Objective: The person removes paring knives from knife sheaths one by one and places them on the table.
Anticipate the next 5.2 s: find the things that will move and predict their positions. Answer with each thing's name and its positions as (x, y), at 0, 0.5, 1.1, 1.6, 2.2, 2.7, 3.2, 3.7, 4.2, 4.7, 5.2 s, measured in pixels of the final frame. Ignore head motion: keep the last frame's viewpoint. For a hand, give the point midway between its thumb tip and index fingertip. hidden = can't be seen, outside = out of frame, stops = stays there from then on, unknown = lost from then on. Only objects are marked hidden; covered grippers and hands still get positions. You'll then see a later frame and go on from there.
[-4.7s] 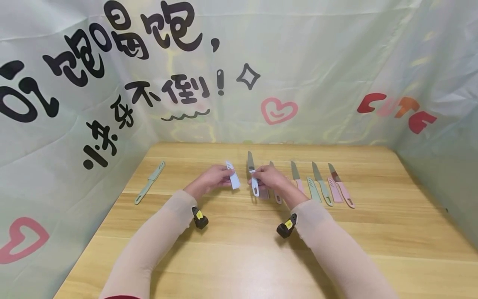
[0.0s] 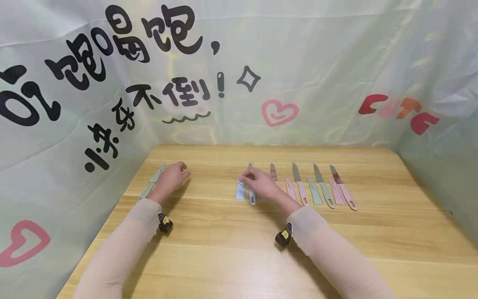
green-handled paring knife: (149, 189) hidden hidden hidden (153, 191) (167, 190) (176, 188) (181, 189) (188, 193) (196, 193) (205, 196)
green knife sheath: (158, 174) (159, 172) (161, 170) (160, 171) (163, 175) (168, 174) (170, 174) (173, 175) (178, 178) (185, 180) (191, 184)
left hand: (190, 171) (176, 171) (162, 175) (158, 176) (162, 180) (170, 178) (175, 179) (179, 179) (185, 181) (191, 183) (196, 185)
right hand: (244, 178) (236, 180) (229, 180) (224, 181) (219, 185) (211, 187) (206, 188) (203, 189) (201, 192) (204, 197) (210, 199)

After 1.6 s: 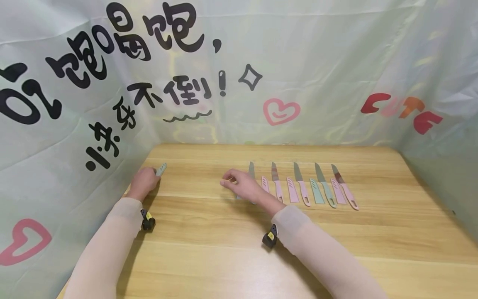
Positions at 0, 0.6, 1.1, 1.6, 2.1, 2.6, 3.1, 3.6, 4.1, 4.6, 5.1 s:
green-handled paring knife: hidden (154, 190) (168, 189) (177, 187) (182, 189) (190, 192) (197, 192) (207, 195) (214, 194) (225, 194) (236, 195)
green knife sheath: (161, 170) (164, 174) (169, 173) (171, 173) (174, 174) (180, 177) (186, 180) (192, 183) (198, 184) (208, 185) (219, 187)
left hand: (159, 175) (163, 179) (171, 177) (176, 178) (180, 178) (186, 180) (192, 182) (197, 184) (205, 186) (214, 187) (225, 188)
right hand: (225, 180) (220, 184) (213, 186) (207, 187) (204, 189) (202, 192) (205, 196) (211, 198) (220, 197) (230, 196) (240, 198)

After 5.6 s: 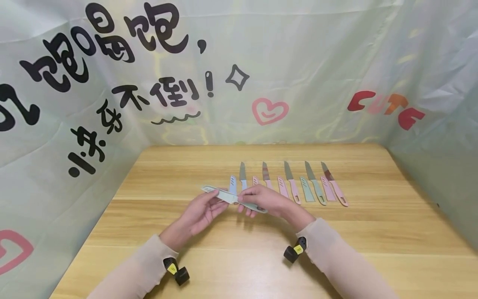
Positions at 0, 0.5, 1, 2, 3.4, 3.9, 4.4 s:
green-handled paring knife: (237, 200) (245, 201) (252, 202) (255, 206) (260, 206) (262, 207) (265, 205)
green knife sheath: (220, 194) (227, 196) (234, 197) (237, 201) stops
left hand: (225, 192) (232, 191) (238, 193) (240, 197) stops
right hand: (241, 203) (249, 203) (256, 204) (261, 209) (266, 209) (267, 209) (270, 209)

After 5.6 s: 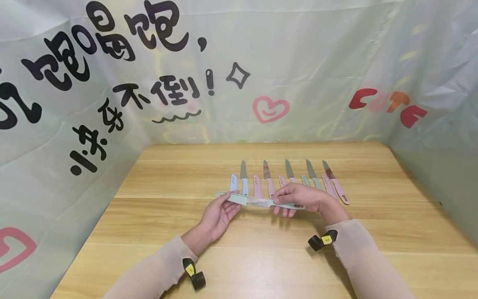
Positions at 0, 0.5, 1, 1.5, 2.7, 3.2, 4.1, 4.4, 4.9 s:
green-handled paring knife: (272, 203) (274, 202) (278, 199) (278, 194) (254, 178) (244, 176) (235, 179) (232, 178) (228, 180)
green knife sheath: (232, 198) (229, 196) (224, 190) (219, 189) (215, 180) (211, 178) stops
left hand: (236, 193) (233, 190) (226, 185) (223, 184) (217, 179) (213, 177) stops
right hand: (278, 205) (280, 204) (283, 202) (280, 195) (257, 179) (247, 177) (236, 177) (234, 177) (230, 179)

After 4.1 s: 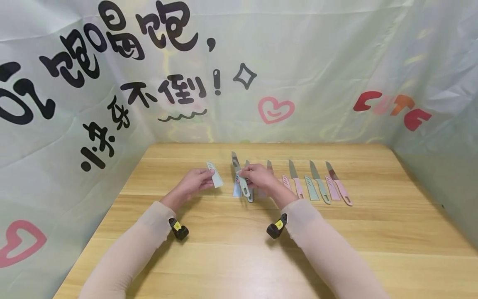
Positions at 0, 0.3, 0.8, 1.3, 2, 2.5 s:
green-handled paring knife: (241, 177) (238, 177) (233, 178) (231, 180) stops
green knife sheath: (215, 175) (215, 175) (215, 177) (216, 180) (216, 184) (217, 185)
left hand: (217, 173) (217, 173) (217, 175) (219, 178) (221, 182) (220, 185)
right hand: (242, 175) (239, 176) (236, 178) (233, 181) (230, 182) (232, 185)

